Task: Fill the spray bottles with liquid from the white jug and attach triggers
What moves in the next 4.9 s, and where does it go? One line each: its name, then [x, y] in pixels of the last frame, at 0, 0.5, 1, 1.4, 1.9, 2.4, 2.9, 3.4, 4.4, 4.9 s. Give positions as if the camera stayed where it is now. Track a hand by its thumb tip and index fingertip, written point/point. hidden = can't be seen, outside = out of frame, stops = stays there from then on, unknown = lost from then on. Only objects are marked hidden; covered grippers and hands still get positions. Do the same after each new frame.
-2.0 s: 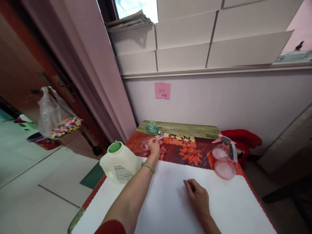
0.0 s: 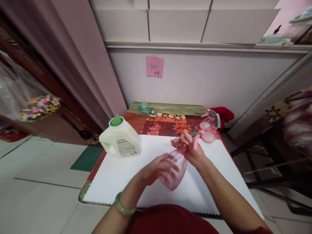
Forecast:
pink translucent spray bottle: [174, 170] [158, 148] [167, 140] stops
pink and gray spray trigger: [196, 138] [193, 142] [197, 149] stops
white jug with green spout: [121, 139] [121, 139] [121, 139] [121, 139] [123, 140] [122, 144] [121, 167] [115, 170] [119, 148] [121, 145]
left hand: [171, 167]/[176, 159] [163, 150]/[155, 142] [173, 146]/[163, 134] [167, 156]/[158, 143] [109, 143]/[104, 141] [106, 145]/[102, 145] [108, 166]/[95, 157] [110, 189]/[103, 177] [114, 161]/[102, 147] [115, 157]/[104, 144]
right hand: [188, 129]/[188, 144] [191, 145]/[197, 145] [200, 151]/[203, 147] [191, 150]/[194, 141] [170, 178]/[169, 180] [156, 175]/[157, 162] [135, 166]/[136, 154] [140, 162]/[135, 159] [155, 140]/[150, 134] [157, 139]/[151, 137]

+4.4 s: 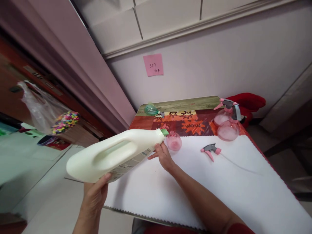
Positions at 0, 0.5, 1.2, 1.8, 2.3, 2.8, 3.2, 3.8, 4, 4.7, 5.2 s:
white jug with green spout: [117, 155] [119, 152] [120, 149] [120, 148] [120, 147] [120, 146] [119, 147] [118, 148] stops
left hand: [111, 170]/[102, 155] [114, 165]/[105, 152] [116, 161]/[106, 148] [116, 160]/[106, 148] [117, 158]/[107, 146] [116, 157]/[107, 147] [115, 158]/[105, 147] [114, 159]/[103, 147] stops
right hand: [155, 143]/[152, 137] [157, 143]/[153, 140] [158, 141]/[154, 139] stops

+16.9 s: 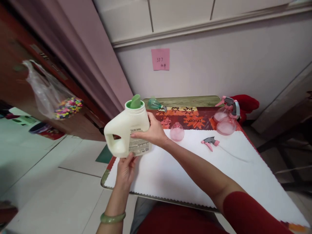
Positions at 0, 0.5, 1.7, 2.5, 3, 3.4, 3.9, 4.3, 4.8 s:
pink translucent spray bottle: [177, 132] [177, 132] [178, 135] [177, 149] [175, 150] [175, 151] [175, 151] [178, 150] [178, 149]
pink and gray spray trigger: [210, 141] [210, 141] [248, 114] [212, 114] [182, 130] [181, 130] [183, 131] [188, 128] [184, 127]
left hand: [135, 152]/[131, 149] [147, 166]/[144, 161] [179, 136]/[173, 131] [167, 148]/[176, 142] [164, 146]/[177, 144] [162, 145]/[181, 150] [162, 145]/[180, 148] [173, 150]/[178, 145] [170, 149]/[178, 146]
right hand: [131, 136]/[142, 115] [136, 138]/[144, 117] [235, 119]/[227, 123] [198, 117]/[198, 117] [177, 133]/[175, 131] [180, 131]/[175, 131] [180, 133]/[177, 132] [179, 135]/[184, 134] [185, 136]/[181, 133]

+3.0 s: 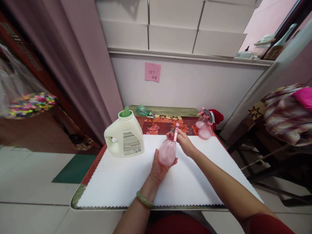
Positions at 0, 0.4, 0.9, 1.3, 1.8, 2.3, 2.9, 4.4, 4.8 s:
pink translucent spray bottle: [167, 153] [168, 153] [167, 153] [170, 153] [170, 152] [170, 154] [171, 154] [186, 127] [190, 124]
pink and gray spray trigger: [176, 131] [175, 131] [176, 132] [180, 130] [177, 129] [180, 130] [181, 131] [188, 113] [194, 111]
left hand: [157, 148]/[169, 147] [156, 148]/[173, 152] [155, 147]/[172, 150] [166, 152]/[170, 148] [164, 151]/[170, 148] [167, 153]/[169, 147] [167, 153]/[170, 148] [172, 155]/[169, 149] [172, 154]/[169, 150]
right hand: [172, 134]/[169, 133] [175, 132]/[169, 133] [175, 134]/[170, 134] [173, 136]/[176, 136] [178, 136]/[174, 135] [178, 137]/[173, 137] [177, 139]/[176, 137] [187, 118]/[187, 119] [192, 115]/[193, 115]

